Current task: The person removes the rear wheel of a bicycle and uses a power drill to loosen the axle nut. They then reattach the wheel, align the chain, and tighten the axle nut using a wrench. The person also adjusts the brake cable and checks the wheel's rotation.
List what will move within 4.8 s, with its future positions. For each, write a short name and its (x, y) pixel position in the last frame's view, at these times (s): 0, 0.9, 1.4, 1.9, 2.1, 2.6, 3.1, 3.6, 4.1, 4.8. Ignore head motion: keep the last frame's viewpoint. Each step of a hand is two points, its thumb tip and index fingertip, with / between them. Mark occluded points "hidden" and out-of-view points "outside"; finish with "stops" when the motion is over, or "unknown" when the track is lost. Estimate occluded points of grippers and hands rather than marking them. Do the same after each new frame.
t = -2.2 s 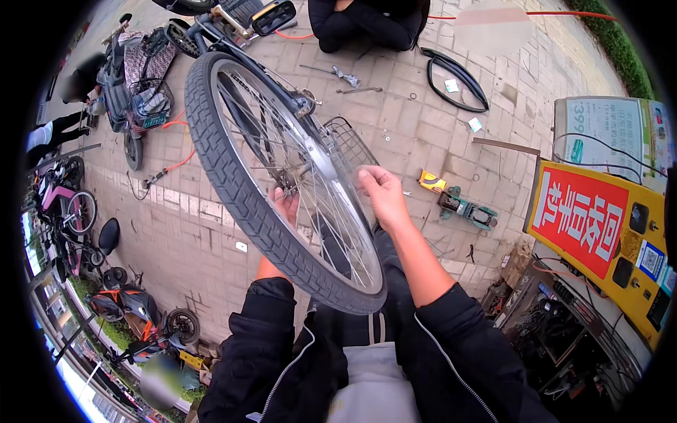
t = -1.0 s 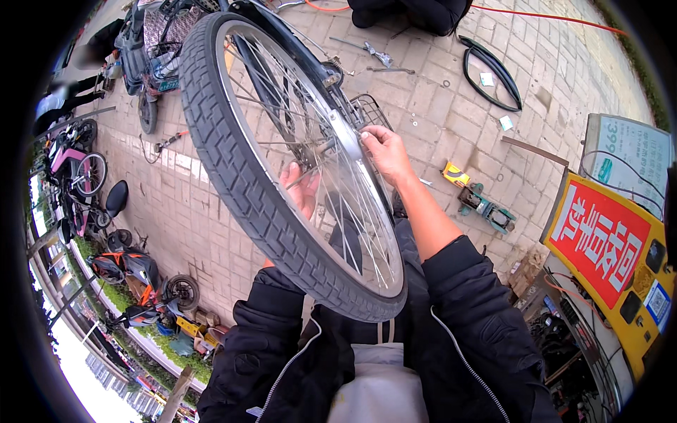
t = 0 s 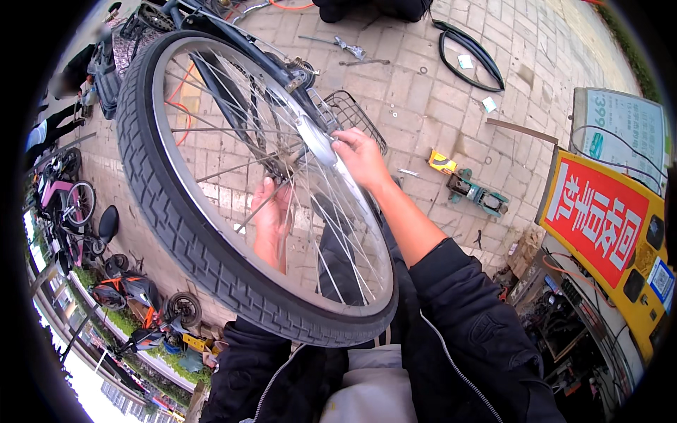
bicycle rear wheel: (264, 182) (302, 166) (346, 143) (364, 143) (353, 146) (265, 172) (273, 169) (273, 165) (268, 163) (274, 171)
left hand: (269, 179)/(276, 172) (272, 198)/(278, 190) (284, 201)/(290, 197) (282, 196)/(291, 191) (281, 185)/(288, 181) (266, 178)/(274, 170) (264, 178)/(269, 168) (264, 175)/(269, 166) (256, 171)/(269, 160) (124, 180)/(217, 112)
right hand: (334, 146)/(333, 138) (330, 163)/(328, 157) (351, 165)/(348, 159) (353, 164)/(350, 157) (345, 161)/(342, 151) (334, 144)/(333, 136) (339, 151)/(343, 133) (412, 238)/(385, 239) (413, 232)/(377, 228) (416, 240)/(388, 237)

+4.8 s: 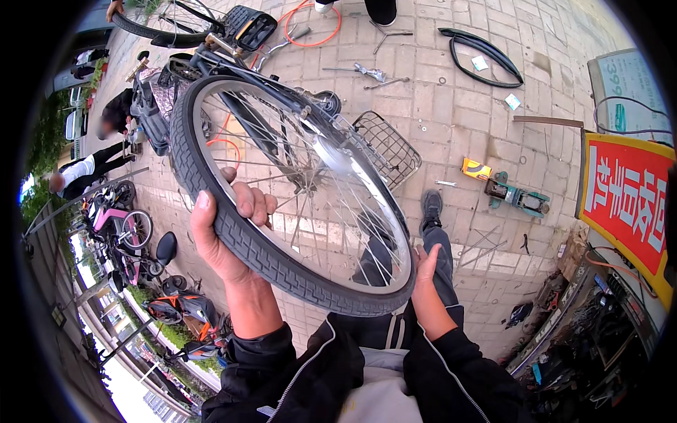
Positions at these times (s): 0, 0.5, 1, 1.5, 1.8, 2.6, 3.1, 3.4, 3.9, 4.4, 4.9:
bicycle rear wheel: (296, 192) (276, 183) (294, 185) (288, 183) (277, 180) (263, 185) (276, 200) (262, 210) (316, 182) (308, 180) (333, 163)
left hand: (197, 193)/(235, 164) (148, 169)/(190, 140) (189, 182)/(226, 155) (186, 188)/(219, 160) (191, 185)/(225, 156) (194, 194)/(222, 162) (183, 204)/(217, 172) (186, 216)/(224, 186) (319, 211)/(322, 207) (317, 206)/(323, 201) (319, 208)/(316, 198)
right hand: (441, 246)/(419, 246) (430, 231)/(401, 227) (430, 238)/(405, 237) (438, 240)/(440, 238) (342, 151)/(349, 144) (458, 249)/(443, 251) (437, 241)/(419, 239) (363, 300)/(370, 286) (358, 301)/(369, 285) (344, 301)/(356, 290) (431, 292)/(430, 255)

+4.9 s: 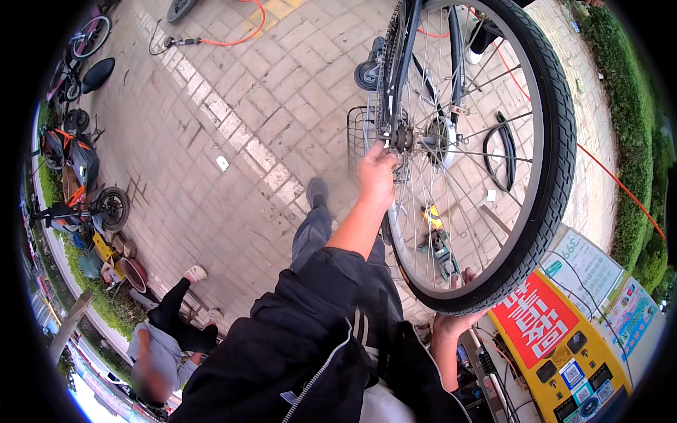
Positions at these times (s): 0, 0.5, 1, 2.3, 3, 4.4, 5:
bicycle chain: (389, 74) (389, 74) (384, 69) (415, 93) (413, 86) (409, 90) (405, 94)
left hand: (395, 154)/(391, 140) (372, 145)/(370, 141) (378, 122)/(380, 121) (414, 176)/(407, 164) (403, 176)/(392, 166) (392, 146)/(397, 145) (396, 160)/(397, 159)
right hand: (493, 307)/(479, 274) (449, 280)/(429, 263) (454, 281)/(428, 264) (440, 270)/(430, 262) (443, 272)/(431, 263) (452, 271)/(426, 259) (451, 270)/(424, 258)

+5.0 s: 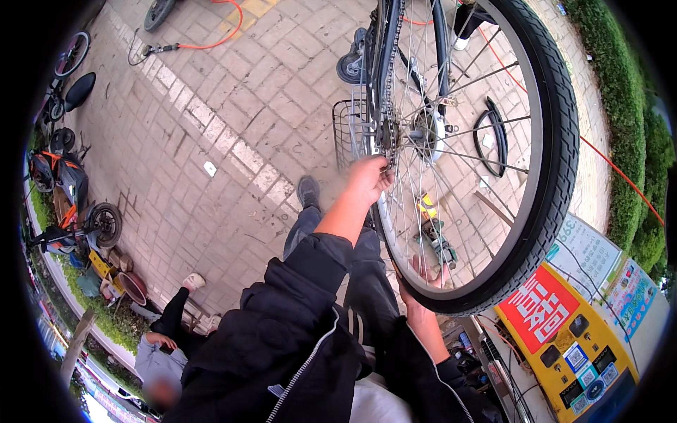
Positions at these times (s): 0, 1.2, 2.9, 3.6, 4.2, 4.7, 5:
bicycle rear wheel: (474, 143) (416, 123) (485, 20) stops
bicycle chain: (390, 90) (399, 47) (410, 6) outside outside outside outside
left hand: (386, 160)/(387, 158) (318, 59)/(315, 66) unknown
right hand: (449, 267)/(421, 256) (472, 259)/(447, 243) outside unknown

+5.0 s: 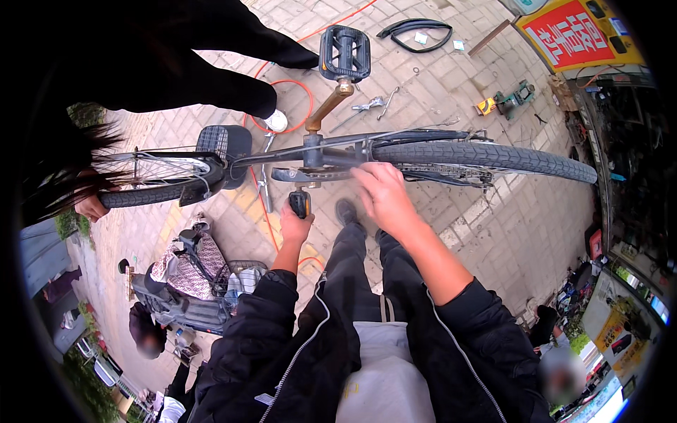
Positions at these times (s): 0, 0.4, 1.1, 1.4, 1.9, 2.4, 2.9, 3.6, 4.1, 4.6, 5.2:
bicycle rear wheel: (482, 163) (482, 163) (473, 160) (472, 166) (475, 162) (496, 153) stops
black pedal with crank arm: (299, 204) (303, 195) (311, 185) (367, 184) (400, 191) (457, 221) (482, 262) (441, 256) (439, 265) (509, 242) (502, 232)
bicycle chain: (425, 176) (362, 171) (362, 171) (362, 171) (362, 171) (362, 171) (403, 170) (407, 177) (418, 175) (420, 173) (424, 171)
left hand: (313, 215)/(290, 196) (315, 204)/(291, 193) (317, 201)/(309, 194) (372, 202)/(362, 197) (404, 217)/(395, 209) (376, 240)/(374, 233) (360, 249)/(355, 245) (330, 258)/(323, 246) (327, 246)/(319, 237) (395, 234)/(380, 235) (400, 233)/(383, 232)
right hand: (364, 191)/(358, 173) (562, 208)/(563, 189) (584, 155)/(574, 154) (583, 160)/(572, 155) (581, 155)/(573, 152) (583, 159)/(581, 153) (466, 178)/(464, 170) (485, 193)/(484, 184) (491, 188)/(488, 181) (495, 185)/(495, 179) (502, 183)/(502, 176)

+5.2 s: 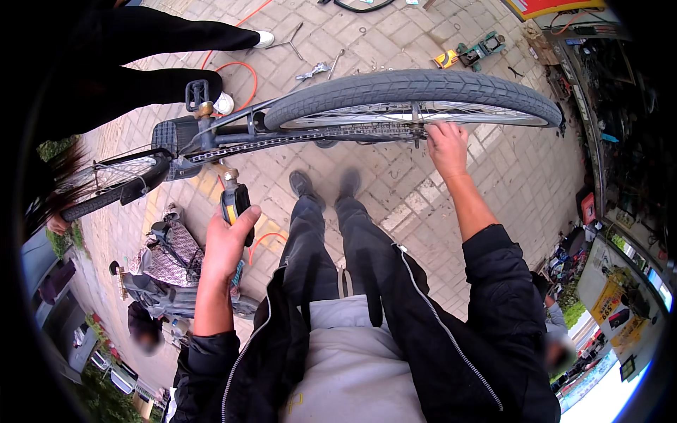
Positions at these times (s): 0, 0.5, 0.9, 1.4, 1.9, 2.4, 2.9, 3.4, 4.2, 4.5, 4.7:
bicycle rear wheel: (415, 104) (415, 104) (415, 104) (415, 104) (415, 104) (412, 108) (415, 123) (417, 137) (421, 153) (420, 151) (417, 147)
black pedal with crank arm: (236, 209) (256, 198) (282, 185) (284, 185) (290, 187) (290, 183) (290, 188) (286, 188) (290, 196) (296, 193) (300, 189)
bicycle chain: (323, 135) (322, 138) (322, 136) (319, 138) (233, 140) stops
left hand: (256, 210)/(247, 209) (280, 203)/(269, 203) (299, 190)/(286, 185) (302, 187)/(288, 182) (303, 188)/(290, 181) (307, 187)/(291, 178) (304, 190)/(281, 178) (299, 192)/(271, 178) (307, 197)/(275, 184) (312, 194)/(280, 183) (314, 191)/(283, 178)
right hand: (431, 137)/(428, 128) (435, 139)/(430, 130) (433, 141)/(433, 127) (429, 143)/(433, 129) (496, 141)/(509, 132) (572, 121)/(558, 112) (569, 127)/(551, 112) (448, 136)/(447, 135) (456, 132)/(448, 137) (443, 145)/(433, 147) (419, 164)/(414, 163)

